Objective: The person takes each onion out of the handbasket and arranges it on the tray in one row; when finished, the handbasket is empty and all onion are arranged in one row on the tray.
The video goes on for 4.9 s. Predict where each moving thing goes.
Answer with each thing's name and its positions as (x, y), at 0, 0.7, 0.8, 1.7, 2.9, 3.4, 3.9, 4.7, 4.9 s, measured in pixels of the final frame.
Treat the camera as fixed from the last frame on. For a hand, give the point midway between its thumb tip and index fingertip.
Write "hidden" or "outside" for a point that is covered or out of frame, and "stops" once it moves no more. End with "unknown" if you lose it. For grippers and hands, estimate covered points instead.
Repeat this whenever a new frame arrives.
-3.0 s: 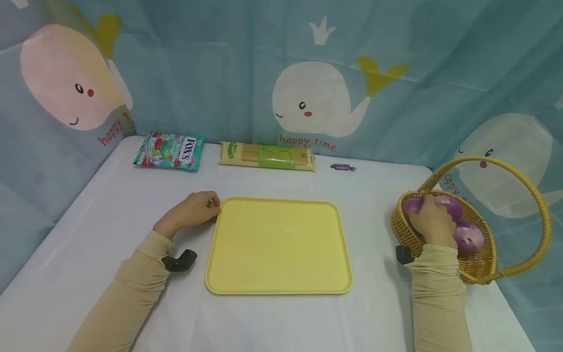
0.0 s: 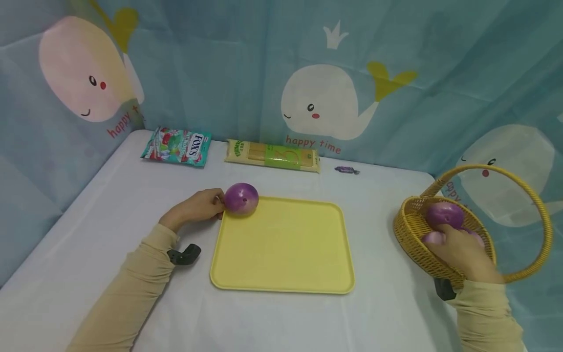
pale pink onion: (435, 240) (428, 205) (406, 199) (303, 206) (272, 202) stops
purple and white onion: (477, 241) (477, 241) (477, 241) (477, 241) (477, 241) (477, 241) (467, 240) (450, 219) (412, 201)
right hand: (428, 236) (419, 199) (398, 192) (295, 204) (264, 200) (333, 190) (458, 237) (447, 218) (411, 200)

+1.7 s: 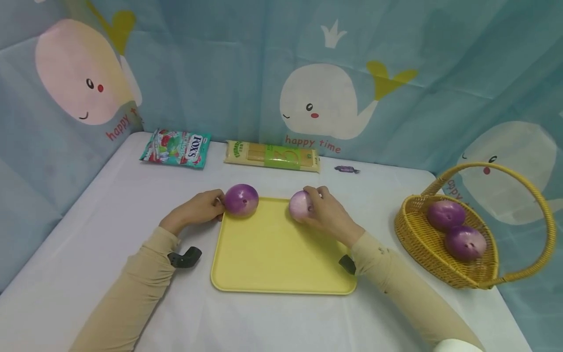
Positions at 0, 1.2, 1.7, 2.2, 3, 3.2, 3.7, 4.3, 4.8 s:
pale pink onion: (303, 206) (272, 203) stops
purple and white onion: (466, 243) (466, 243) (466, 243) (468, 240) (451, 219) (412, 201) (323, 202) (313, 206) (303, 204)
right hand: (295, 204) (264, 202) (333, 191) (459, 236) (448, 217) (411, 200) (321, 200) (309, 205) (299, 204)

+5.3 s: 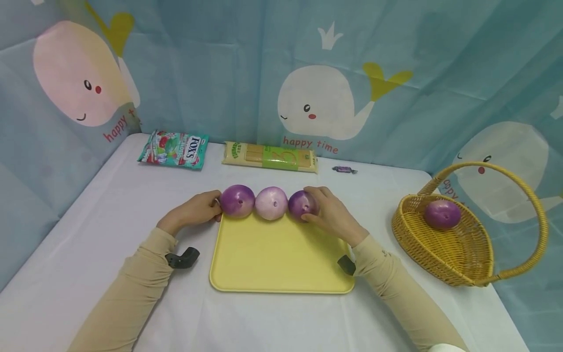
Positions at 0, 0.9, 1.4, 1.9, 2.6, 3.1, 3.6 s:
deep purple onion: (442, 214) (442, 214) (437, 216) (433, 218) (351, 204) (333, 207) (332, 208)
right hand: (298, 204) (425, 193) (434, 213) (435, 217) (349, 201) (331, 204) (329, 206)

